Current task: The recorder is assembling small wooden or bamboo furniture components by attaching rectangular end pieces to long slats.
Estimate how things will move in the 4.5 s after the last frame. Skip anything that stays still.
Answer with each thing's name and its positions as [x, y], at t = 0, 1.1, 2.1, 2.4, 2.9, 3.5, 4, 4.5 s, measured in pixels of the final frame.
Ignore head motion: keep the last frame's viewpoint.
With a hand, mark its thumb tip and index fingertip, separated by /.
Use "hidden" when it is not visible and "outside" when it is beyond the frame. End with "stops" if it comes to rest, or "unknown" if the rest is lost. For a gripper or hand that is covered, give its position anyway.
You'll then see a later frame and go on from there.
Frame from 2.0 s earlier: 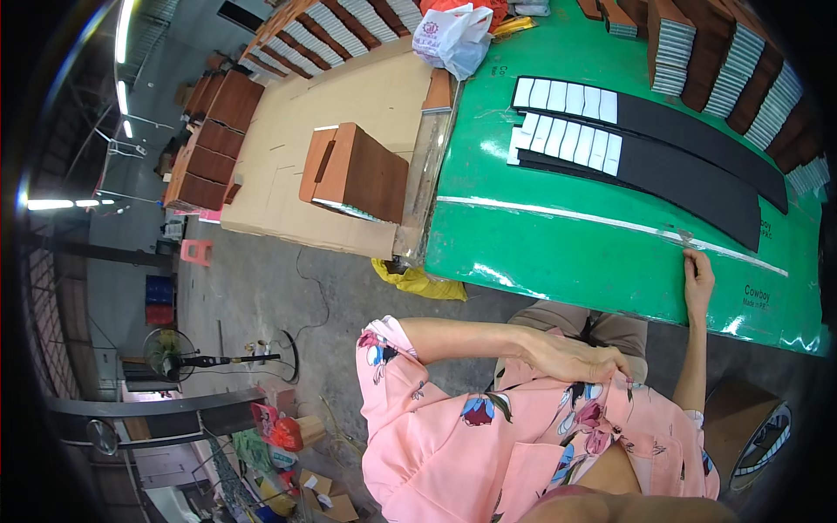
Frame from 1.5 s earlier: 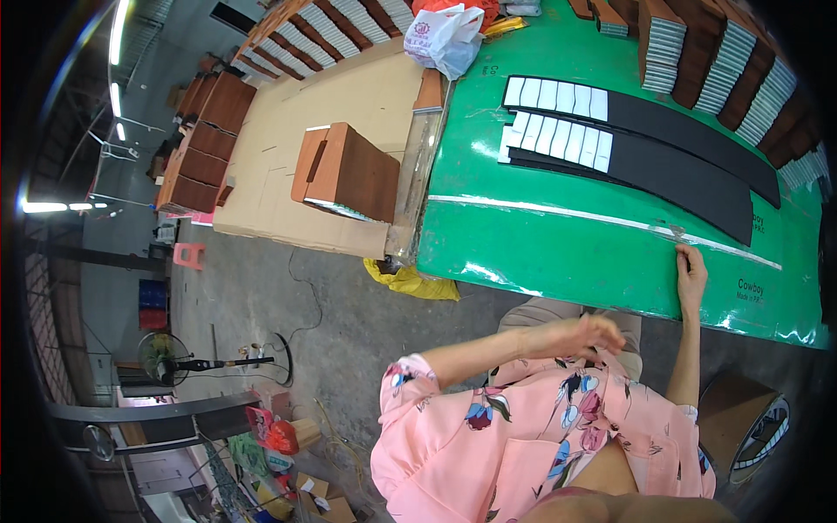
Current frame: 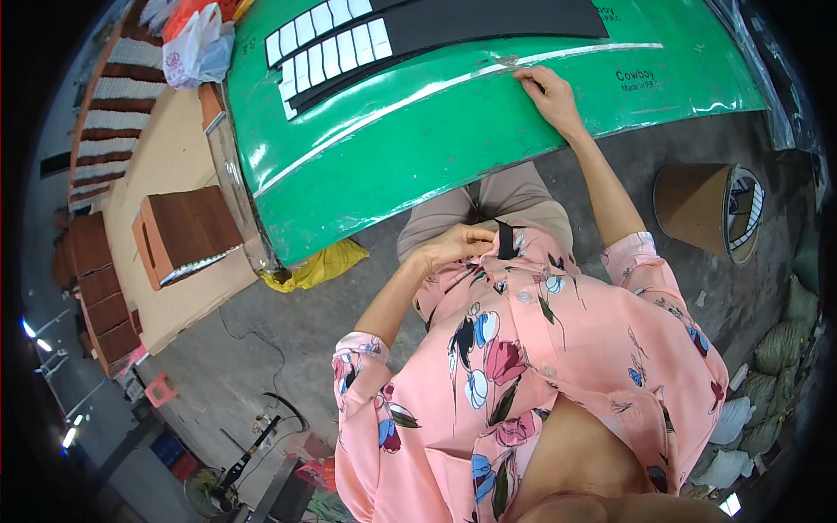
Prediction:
brown wooden tapered piece: [154, 239] [154, 239] [154, 239] [154, 247] [177, 179] [447, 119] [434, 114] [438, 115]
left hand: [497, 241]/[491, 254] [483, 204]/[471, 204] [358, 236]/[352, 219] [170, 241]/[147, 242] [192, 187]/[177, 171] [421, 141]/[389, 121] [411, 138]/[385, 126] [413, 142]/[390, 129]
right hand: [524, 82]/[516, 75] [517, 281]/[490, 284] [465, 252]/[460, 251] [421, 222]/[417, 219] [469, 181]/[463, 179] [480, 105]/[481, 89] [488, 47]/[481, 28] [425, 51]/[397, 42]

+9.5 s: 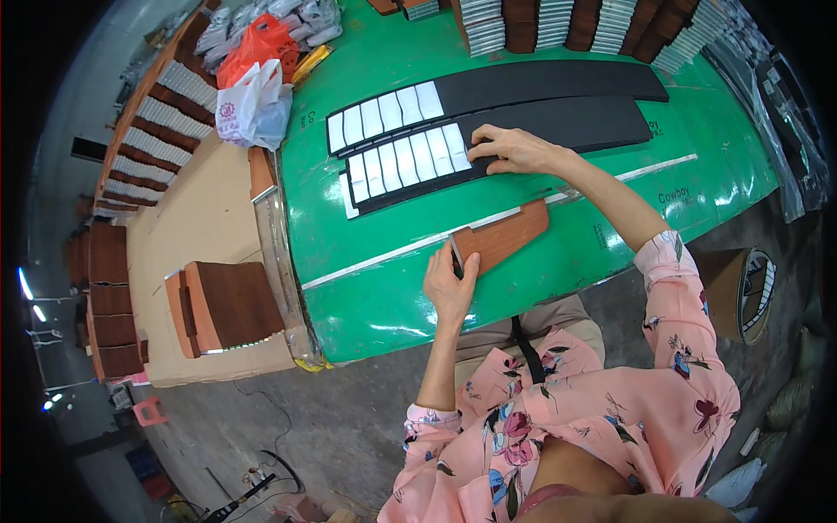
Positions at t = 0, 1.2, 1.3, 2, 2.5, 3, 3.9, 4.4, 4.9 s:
brown wooden tapered piece: [502, 237] [493, 233] [493, 233] [493, 233] [493, 233] [494, 230] [513, 262] stops
small black adhesive pad: hidden [476, 159] [478, 160] [482, 243] [494, 281] [545, 199] [481, 268] stops
left hand: [474, 256]/[453, 242] [475, 165]/[464, 162] [481, 160]/[471, 159] [461, 257]/[472, 245] [477, 294]/[482, 279] [461, 248]/[443, 237] [485, 275]/[472, 262] stops
right hand: [490, 174]/[469, 157] [488, 178]/[464, 155] [488, 177]/[463, 155] [494, 249]/[486, 235] [506, 285]/[499, 276] [550, 202]/[544, 190] [492, 273]/[481, 257] [492, 275]/[480, 260] unknown

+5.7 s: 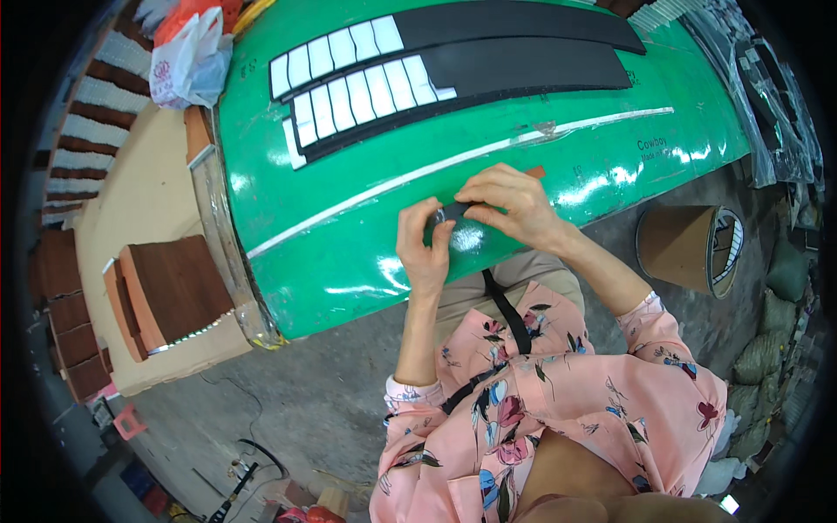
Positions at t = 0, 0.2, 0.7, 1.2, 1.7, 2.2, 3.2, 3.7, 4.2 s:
brown wooden tapered piece: [487, 199] [496, 200] [491, 196] [497, 193] [489, 201] [480, 204] [483, 198] [471, 210] [478, 210]
small black adhesive pad: [454, 212] [463, 215] [455, 214] [451, 213] [447, 212] [427, 214] [426, 204] [424, 218] [432, 219]
small black adhesive pad: hidden hidden [443, 90] [455, 75] [567, 162] [542, 183] [546, 181] [532, 199] [523, 173]
left hand: [454, 218]/[438, 206] [447, 228]/[457, 214] [447, 227]/[455, 213] [441, 222]/[448, 210] [426, 221]/[432, 210] [422, 229]/[411, 207] [433, 220]/[417, 197] [491, 228]/[497, 208] [500, 231]/[506, 211]
right hand: [471, 217]/[463, 194] [471, 220]/[464, 202] [448, 99]/[447, 87] [449, 75]/[451, 83] [566, 171]/[554, 165] [540, 193]/[530, 181] [550, 186]/[536, 178] [534, 212]/[532, 194] [526, 183]/[524, 161]

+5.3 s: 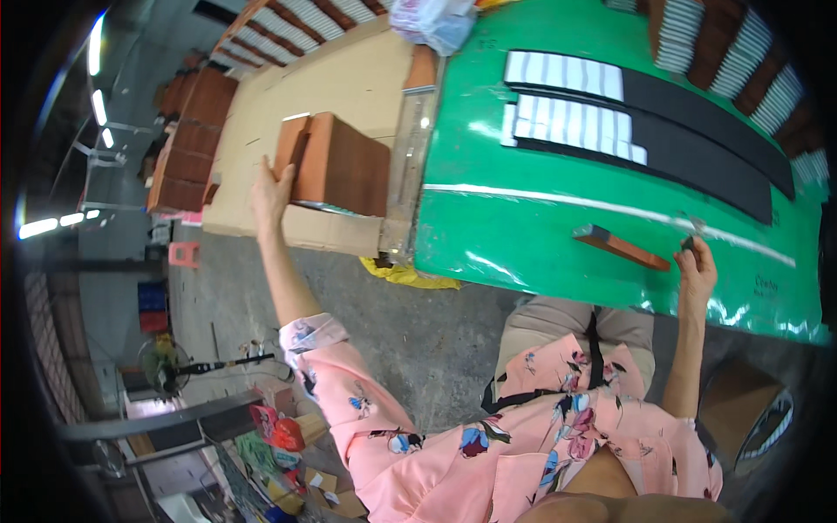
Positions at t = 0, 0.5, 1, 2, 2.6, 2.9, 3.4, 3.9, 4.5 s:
brown wooden tapered piece: [303, 157] [481, 246] [603, 279] [601, 274] [611, 282] [610, 281] [609, 280] [618, 276] [622, 277]
small black adhesive pad: [688, 245] [605, 319] [654, 271] [612, 277] [593, 273] stops
left hand: [287, 167]/[265, 155] [491, 268]/[495, 247] [619, 309]/[617, 294] [589, 280]/[584, 258] stops
right hand: [684, 250]/[688, 236] [602, 333]/[603, 312] [654, 277]/[653, 267] [612, 287]/[614, 268] [597, 286]/[600, 269] stops

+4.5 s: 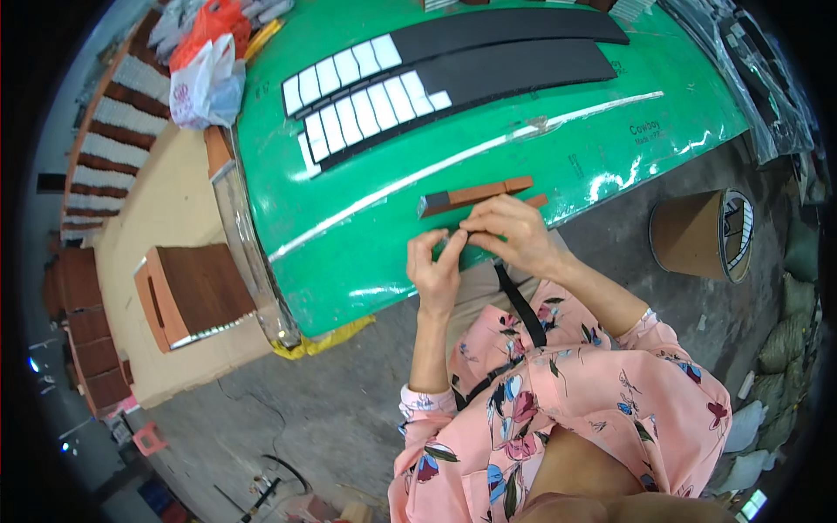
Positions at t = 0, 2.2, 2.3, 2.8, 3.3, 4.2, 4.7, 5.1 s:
right hand: [475, 241]/[469, 225] [430, 74]/[404, 62] [431, 74]/[406, 64] [431, 73]/[404, 66] [430, 74]/[406, 64] [433, 75]/[407, 63] [431, 75]/[402, 60] [427, 73]/[411, 55]

